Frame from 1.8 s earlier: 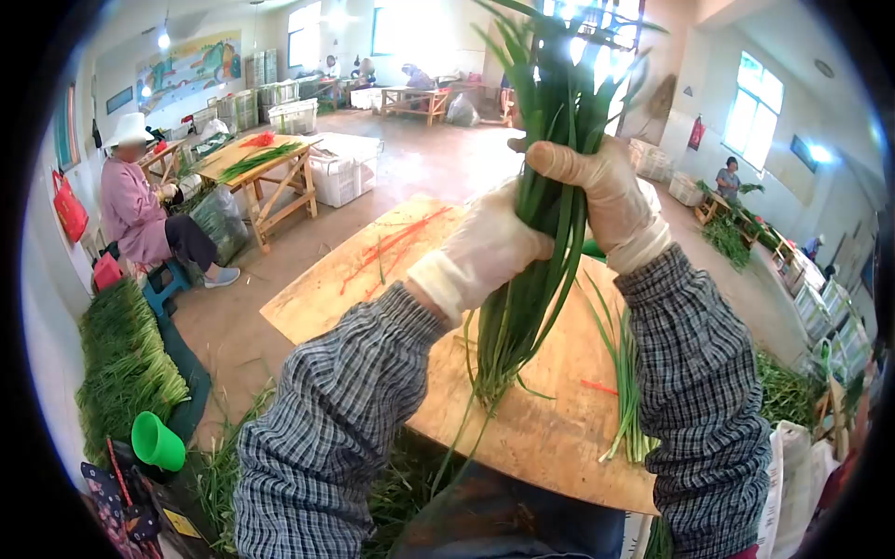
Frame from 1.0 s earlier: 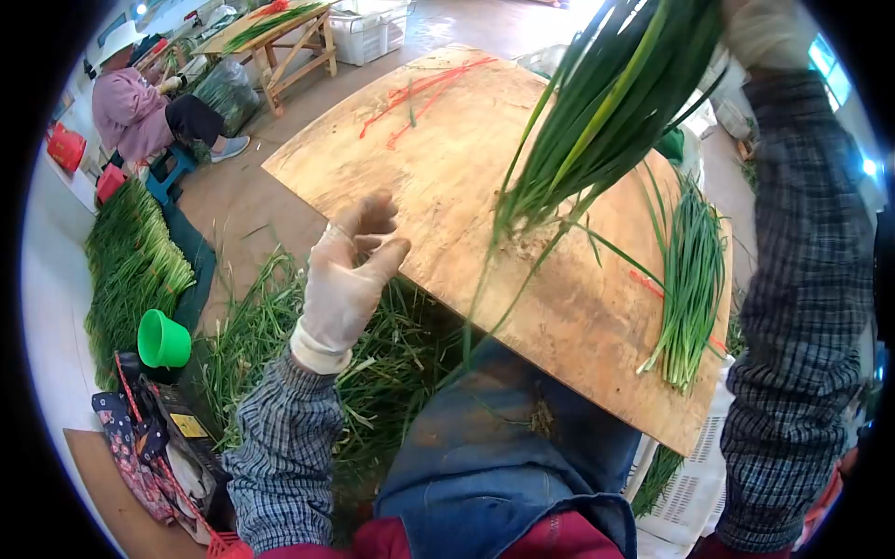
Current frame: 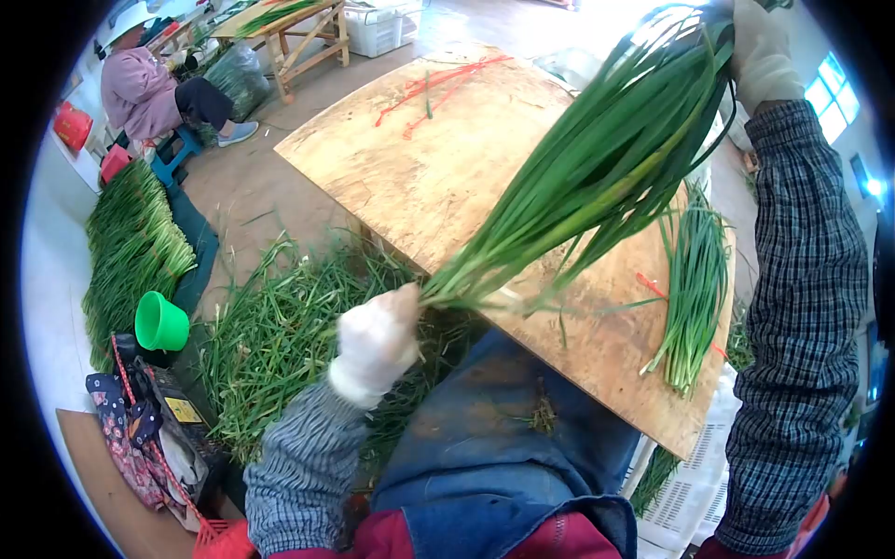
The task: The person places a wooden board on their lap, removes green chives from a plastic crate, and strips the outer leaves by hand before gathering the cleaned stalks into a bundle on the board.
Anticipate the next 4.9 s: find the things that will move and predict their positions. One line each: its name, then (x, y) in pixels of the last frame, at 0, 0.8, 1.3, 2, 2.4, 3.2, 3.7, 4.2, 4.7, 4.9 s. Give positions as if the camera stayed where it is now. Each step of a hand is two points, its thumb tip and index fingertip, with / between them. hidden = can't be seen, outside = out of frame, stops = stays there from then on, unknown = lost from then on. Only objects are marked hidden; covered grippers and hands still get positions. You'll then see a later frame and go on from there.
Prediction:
bunch of green chives: (608, 154) (536, 233) (542, 252) (559, 258) (547, 261) (550, 264) (556, 264) (539, 262) (539, 259) (541, 266)
left hand: (406, 310)/(415, 278) (369, 335)/(363, 318) (343, 318)/(350, 310) (464, 294)/(457, 284) (258, 379)/(253, 379) (445, 314)/(448, 290) (456, 325)/(458, 307) (358, 325)/(359, 322) (394, 326)/(383, 306) (434, 309)/(436, 303)
right hand: outside (636, 158)/(639, 157) (644, 172)/(642, 178) (659, 189)/(651, 193) (655, 183)/(647, 187) (667, 182)/(659, 183) (666, 175)/(656, 179) (659, 184)/(647, 189) (654, 200)/(642, 201) (650, 203)/(637, 205)

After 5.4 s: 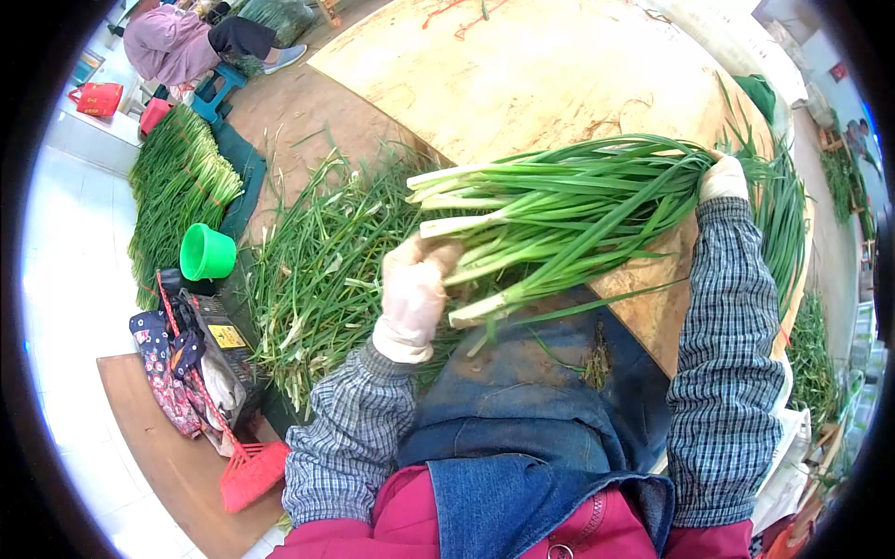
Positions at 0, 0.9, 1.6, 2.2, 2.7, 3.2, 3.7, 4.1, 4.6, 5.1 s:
bunch of green chives: (587, 207) (581, 207) (576, 212) (574, 204) (569, 202) (569, 203) (572, 203) stops
left hand: (457, 248)/(466, 236) (490, 258)/(493, 249) (449, 252)/(446, 249) (481, 337)/(463, 306) (379, 328)/(378, 329) (475, 347)/(482, 338) (492, 280)/(489, 238) (302, 329)/(298, 322) (423, 228)/(433, 224) (339, 287)/(337, 273)
right hand: (707, 157)/(703, 148) (706, 141)/(693, 150) (697, 140)/(687, 149) (688, 157)/(688, 147) (685, 164)/(688, 161) (688, 144)/(687, 145) stops

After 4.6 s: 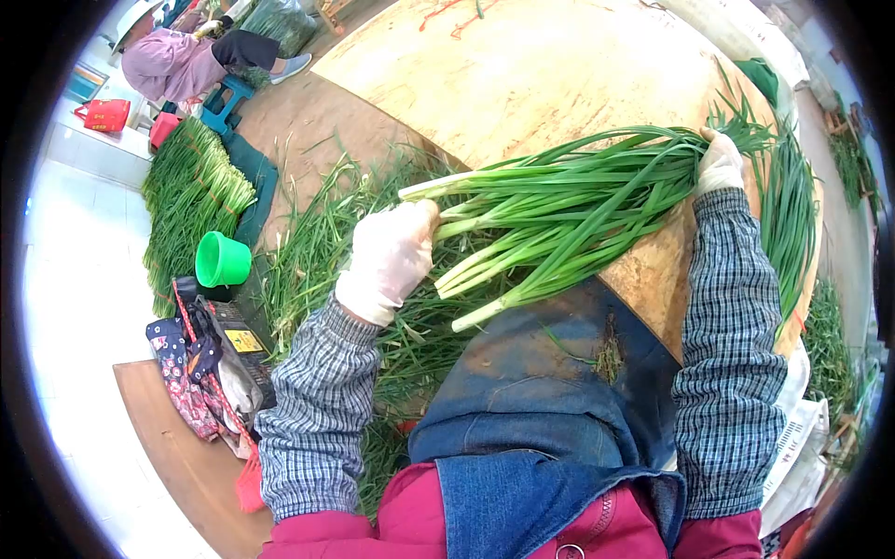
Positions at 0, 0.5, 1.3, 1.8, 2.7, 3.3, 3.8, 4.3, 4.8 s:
left hand: (423, 223)/(434, 219) (340, 287)/(337, 273) (261, 329)/(261, 327) (437, 187)/(440, 177) (481, 210)/(476, 198) (464, 226)/(463, 212) (291, 290)/(291, 287) (464, 213)/(466, 200) (393, 166)/(393, 170)

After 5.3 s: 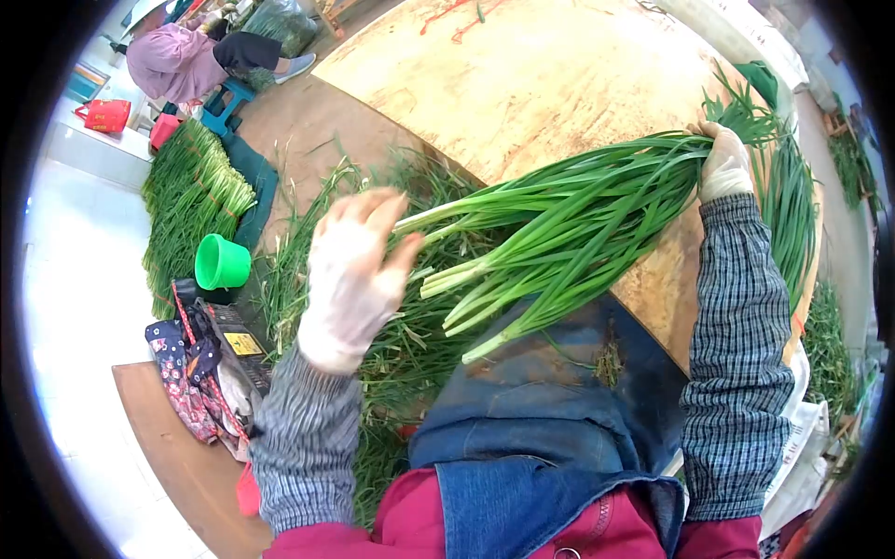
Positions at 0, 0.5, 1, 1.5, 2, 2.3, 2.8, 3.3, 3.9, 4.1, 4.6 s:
bunch of green chives: (587, 212) (583, 184) (593, 186) (608, 189) (616, 185) (610, 187) (603, 201) (608, 200) (615, 204) (609, 201) (599, 189)
left hand: (410, 244)/(403, 207) (443, 242)/(438, 221) (561, 378)/(561, 350) (569, 360)/(570, 336) (573, 341)/(584, 331) (563, 343)/(566, 338) (313, 350)/(305, 341) (584, 383)/(581, 383) (565, 349)/(566, 346) (382, 357)/(392, 364) (511, 316)/(502, 295)
right hand: (705, 118)/(698, 119) (753, 79)/(755, 83) (595, 323)/(579, 322) (600, 331)/(594, 335) (610, 314)/(588, 313) (608, 313)/(595, 305) (613, 313)/(590, 308) (616, 322)/(589, 310) (616, 324)/(598, 320) (632, 317)/(610, 312) (579, 294)/(571, 298)

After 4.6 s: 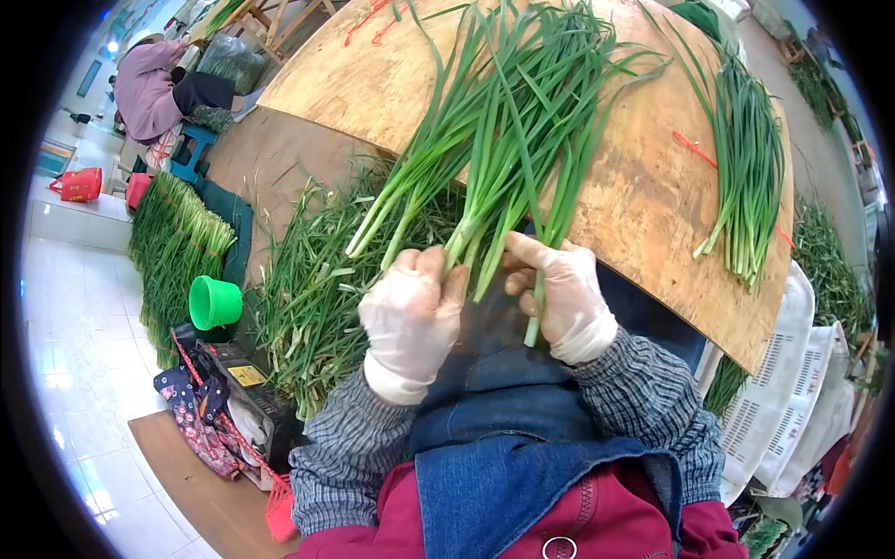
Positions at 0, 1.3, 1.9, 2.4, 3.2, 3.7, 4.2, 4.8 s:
bunch of green chives: (510, 133) (545, 156) (553, 163) (543, 160) (551, 169) (557, 171) (552, 163) (575, 159)
left hand: (454, 272)/(439, 253) (439, 271)/(429, 251) (524, 332)/(524, 275) (439, 284)/(434, 257) (505, 296)/(514, 257) (497, 221)/(499, 220) (339, 251)/(329, 235) (550, 356)/(567, 293)
right hand: (516, 238)/(513, 245) (562, 251)/(545, 257) (525, 257)/(512, 244) (529, 254)/(511, 250) (535, 264)/(522, 260) (550, 272)/(528, 262) (543, 270)/(523, 259) (580, 268)/(563, 256)

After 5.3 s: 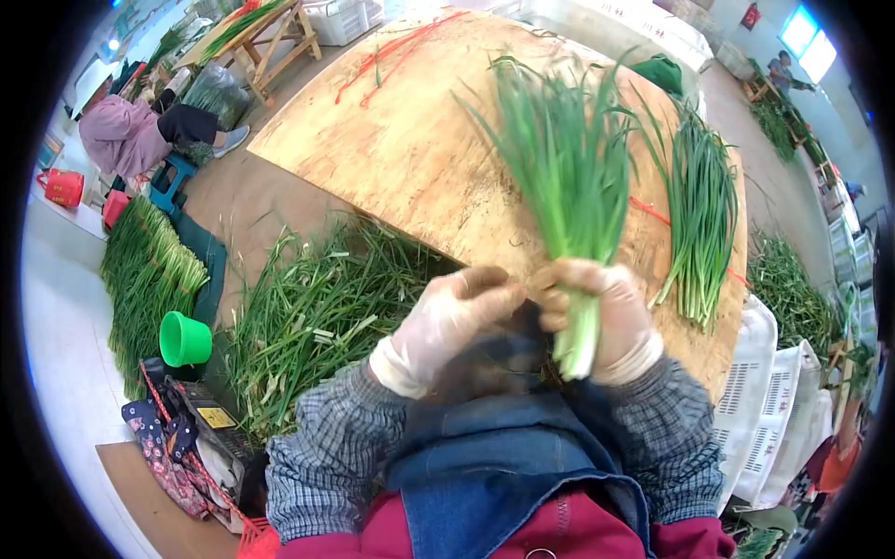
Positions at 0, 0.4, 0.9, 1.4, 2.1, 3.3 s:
bunch of green chives: (576, 210) (436, 264) (525, 178) (695, 121) (744, 195) (698, 218)
left hand: (515, 296)/(511, 285) (438, 308)/(443, 297) (513, 324)/(482, 213) (683, 209)/(653, 72) (772, 194)/(756, 182) (679, 187)/(668, 181)
right hand: (562, 268)/(547, 269) (380, 401)/(371, 395) (517, 188)/(489, 181) (704, 98)/(689, 80) (746, 111)/(737, 113) (677, 187)/(672, 173)

